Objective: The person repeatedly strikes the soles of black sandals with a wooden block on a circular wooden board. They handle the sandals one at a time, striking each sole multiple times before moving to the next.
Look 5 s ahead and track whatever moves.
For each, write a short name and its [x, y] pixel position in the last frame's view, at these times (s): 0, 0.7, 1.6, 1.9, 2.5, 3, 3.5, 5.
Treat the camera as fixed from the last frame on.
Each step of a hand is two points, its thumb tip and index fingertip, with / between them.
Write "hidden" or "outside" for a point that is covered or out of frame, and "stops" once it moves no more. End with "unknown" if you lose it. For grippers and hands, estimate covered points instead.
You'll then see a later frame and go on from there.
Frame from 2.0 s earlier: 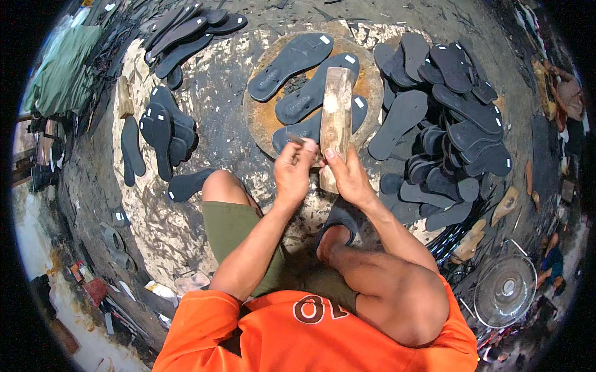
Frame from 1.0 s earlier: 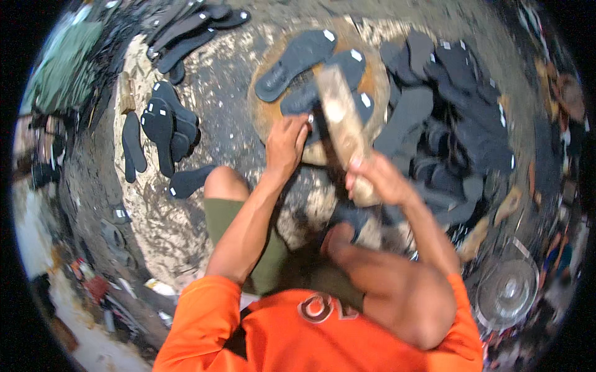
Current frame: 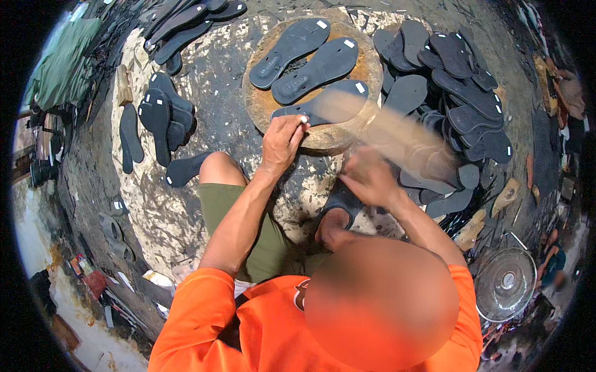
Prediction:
wooden block mallet: [386, 135] [399, 108] [375, 87] [366, 80] [373, 80] [374, 77] [388, 92] [348, 107]
small metal hole punch: [304, 120] [365, 148] [355, 122] [352, 114] [358, 114] [351, 115] [357, 121] [323, 124]
black sandal sole: [156, 125] [156, 125] [156, 125] [148, 131] [154, 129] [259, 43] [314, 86] [309, 106]
left hand: [301, 131]/[298, 124] [308, 135]/[315, 106] [424, 63]/[403, 4] [174, 128]/[148, 121] [176, 125]/[143, 126] [246, 78]/[240, 38] [296, 108]/[303, 77] [321, 114]/[322, 124]
right hand: [340, 169]/[347, 151] [374, 131]/[382, 119] [357, 101]/[356, 97] [361, 95]/[358, 98] [371, 93]/[366, 99] [361, 94]/[358, 95] [371, 107]/[363, 108] [344, 129]/[345, 119]

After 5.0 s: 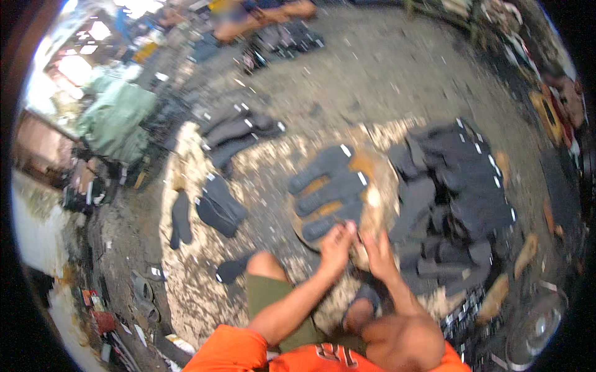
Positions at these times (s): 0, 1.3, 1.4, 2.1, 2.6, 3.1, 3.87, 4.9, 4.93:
wooden block mallet: [372, 219] [489, 245] [387, 230] [386, 227] [368, 195] [373, 209] [418, 130] [367, 169] [368, 172]
small metal hole punch: [352, 234] [359, 206] [367, 213] [339, 172] [330, 158] [321, 145] [325, 152] [314, 171] [303, 169]
left hand: [350, 226]/[351, 234] [363, 215]/[362, 209] [363, 218]/[362, 212] [346, 176]/[345, 177] [350, 186]/[350, 181] [327, 149]/[325, 159] [331, 157]/[329, 155] [320, 168]/[325, 169] [307, 166]/[313, 166]
right hand: [368, 237]/[369, 228] [434, 254]/[440, 216] [393, 261]/[403, 236] [388, 240]/[383, 246] [381, 218]/[385, 217] [374, 222]/[369, 229] [405, 150]/[392, 143] [363, 186]/[364, 185] [362, 190]/[365, 190]

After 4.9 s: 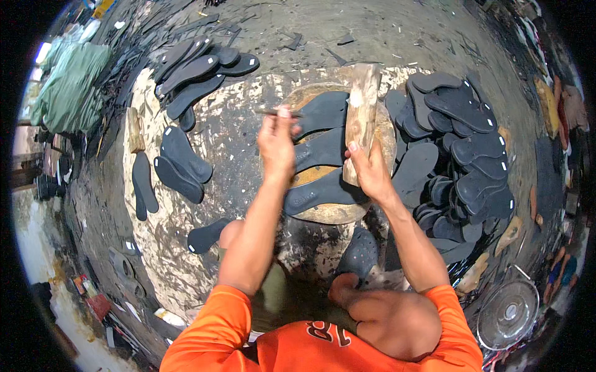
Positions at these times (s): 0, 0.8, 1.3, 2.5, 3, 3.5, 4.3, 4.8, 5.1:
wooden block mallet: [361, 122] [312, 132] [332, 142] [346, 146] [318, 165] [336, 174] [340, 183] [346, 178] [351, 189]
small metal hole punch: [277, 113] [283, 112] [272, 120] [275, 137] [278, 143] [281, 149] [241, 151] [315, 189] [291, 161]
left hand: [283, 110]/[290, 110] [282, 114]/[277, 110] [279, 122]/[277, 125] [282, 139]/[282, 139] [293, 145]/[288, 138] [288, 151]/[288, 151] [246, 159]/[254, 157] [323, 195]/[326, 193] [298, 163]/[300, 160]
right hand: [353, 145]/[354, 142] [319, 155]/[320, 161] [333, 158]/[332, 163] [352, 163]/[342, 176] [327, 192]/[332, 187] [341, 190]/[335, 193] [344, 211]/[339, 215] [342, 202]/[344, 189] [351, 207]/[350, 198]

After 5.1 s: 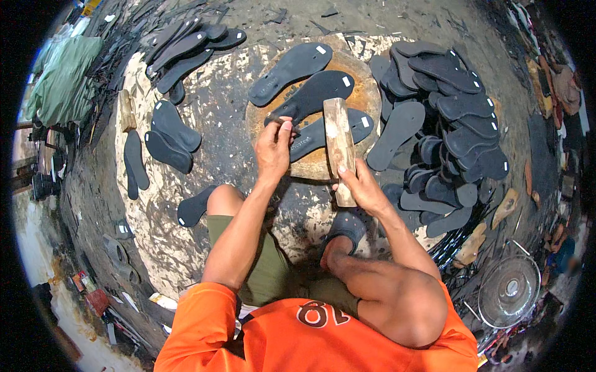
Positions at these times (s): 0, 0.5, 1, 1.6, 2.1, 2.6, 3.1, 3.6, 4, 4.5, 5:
wooden block mallet: [341, 150] [407, 98] [346, 162] [361, 131] [345, 173] [388, 133] [363, 109] [378, 109] [375, 107] [378, 110] [371, 108]
small metal hole punch: [280, 122] [284, 123] [281, 121] [294, 136] [281, 134] [363, 172] [338, 150] [353, 147] [355, 149] [358, 151] [347, 149]
black sandal sole: [291, 72] [291, 72] [291, 72] [291, 72] [291, 72] [291, 72] [307, 70] hidden hidden hidden hidden
black sandal sole: [310, 99] [310, 99] [310, 99] [310, 99] [310, 99] [310, 99] [299, 69] hidden hidden hidden hidden
black sandal sole: [321, 133] [321, 133] [321, 133] [321, 133] [321, 133] [346, 136] [295, 62] hidden hidden hidden hidden
black sandal sole: [169, 152] [169, 152] [169, 152] [169, 152] [169, 152] [169, 152] [169, 152] [169, 152] [167, 149] [170, 124] [239, 82]
left hand: [287, 123]/[289, 122] [291, 127]/[290, 128] [288, 120]/[287, 117] [304, 144]/[301, 141] [276, 128]/[288, 133] [314, 159]/[316, 130] [268, 101]/[266, 69] [297, 62]/[272, 45] [181, 140]/[161, 149] [194, 128]/[167, 121] [247, 117]/[235, 82]
right hand: [342, 166]/[340, 161] [416, 115]/[389, 118] [350, 180]/[346, 180] [370, 166]/[358, 162] [348, 193]/[347, 193] [372, 160]/[377, 146] [348, 131]/[355, 124] [367, 127]/[363, 124] [370, 125]/[369, 121] [374, 127]/[371, 125] [363, 128]/[361, 128]

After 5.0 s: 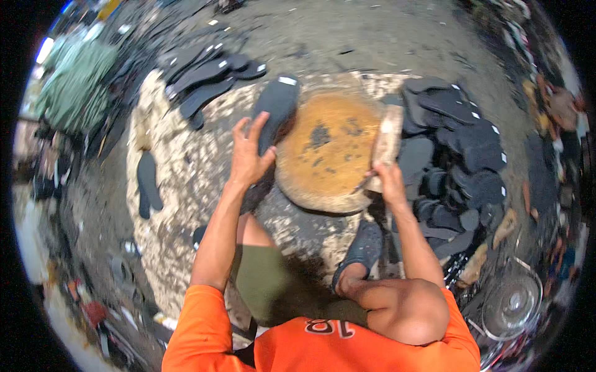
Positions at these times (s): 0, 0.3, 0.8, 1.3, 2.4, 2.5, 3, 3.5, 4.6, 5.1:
wooden block mallet: [386, 146] [386, 150] [383, 165] [383, 171] [505, 243] [381, 189] [384, 194] [479, 143] [373, 168] [362, 117]
small metal hole punch: [362, 184] [361, 185] [360, 202] [349, 179] [365, 165] [361, 158] [339, 121] [340, 122] [326, 90] [327, 97]
black sandal sole: [272, 116] [328, 117] [339, 179] stops
left hand: [272, 149]/[263, 114] [316, 140]/[323, 114] [357, 216]/[361, 193] [359, 183]/[359, 186] [366, 174]/[365, 168] [363, 177]/[365, 171] [345, 122]/[341, 125] [347, 130]/[343, 129] [332, 93]/[330, 96] [341, 108]/[338, 104]
right hand: [378, 165]/[375, 165] [378, 166]/[374, 164] [370, 197]/[381, 183] [375, 191]/[369, 183] [456, 212]/[441, 196] [389, 220]/[396, 208] [386, 208]/[378, 211] [502, 147]/[466, 138] [378, 180]/[369, 187] [365, 138]/[370, 136]

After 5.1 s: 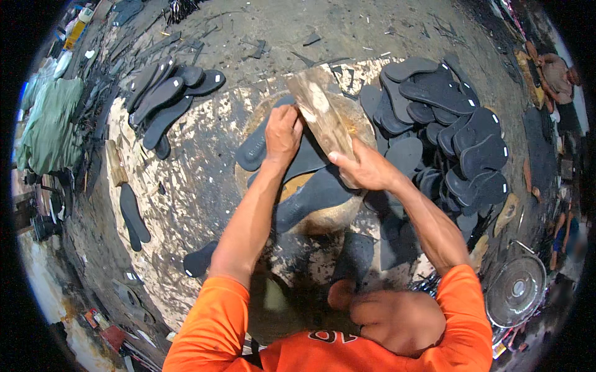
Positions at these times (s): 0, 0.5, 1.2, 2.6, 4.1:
wooden block mallet: [326, 123] [342, 121] [328, 108] [456, 174] [322, 185]
small metal hole punch: [283, 104] [285, 114] [237, 129] [246, 143] [239, 167]
left hand: [302, 112]/[299, 107] [296, 120]/[296, 120] [243, 131]/[244, 133] [256, 148]/[253, 145] [240, 165]/[246, 162]
right hand: [331, 150]/[340, 142] [341, 139]/[332, 139] [334, 135]/[326, 138] [515, 225]/[452, 93] [331, 201]/[327, 208]

